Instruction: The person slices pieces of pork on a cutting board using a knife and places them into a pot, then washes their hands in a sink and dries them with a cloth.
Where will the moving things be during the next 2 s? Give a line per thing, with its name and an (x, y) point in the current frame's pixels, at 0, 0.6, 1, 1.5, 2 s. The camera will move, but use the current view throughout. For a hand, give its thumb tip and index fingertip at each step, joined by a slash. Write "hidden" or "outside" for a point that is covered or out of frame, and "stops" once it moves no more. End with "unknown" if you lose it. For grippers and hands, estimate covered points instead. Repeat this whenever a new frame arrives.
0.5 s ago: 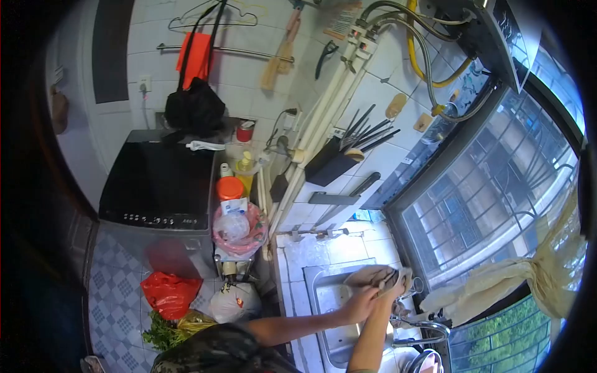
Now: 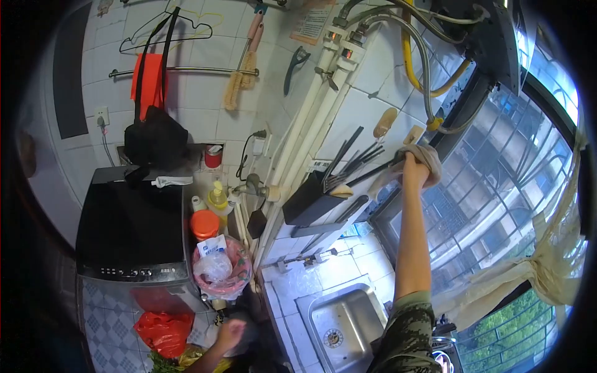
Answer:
beige cloth: (413, 160) (393, 176) stops
left hand: (243, 327)/(245, 324) (211, 357)/(210, 355) outside outside unknown
right hand: (409, 154)/(411, 149) (362, 243)/(369, 232) outside outside unknown

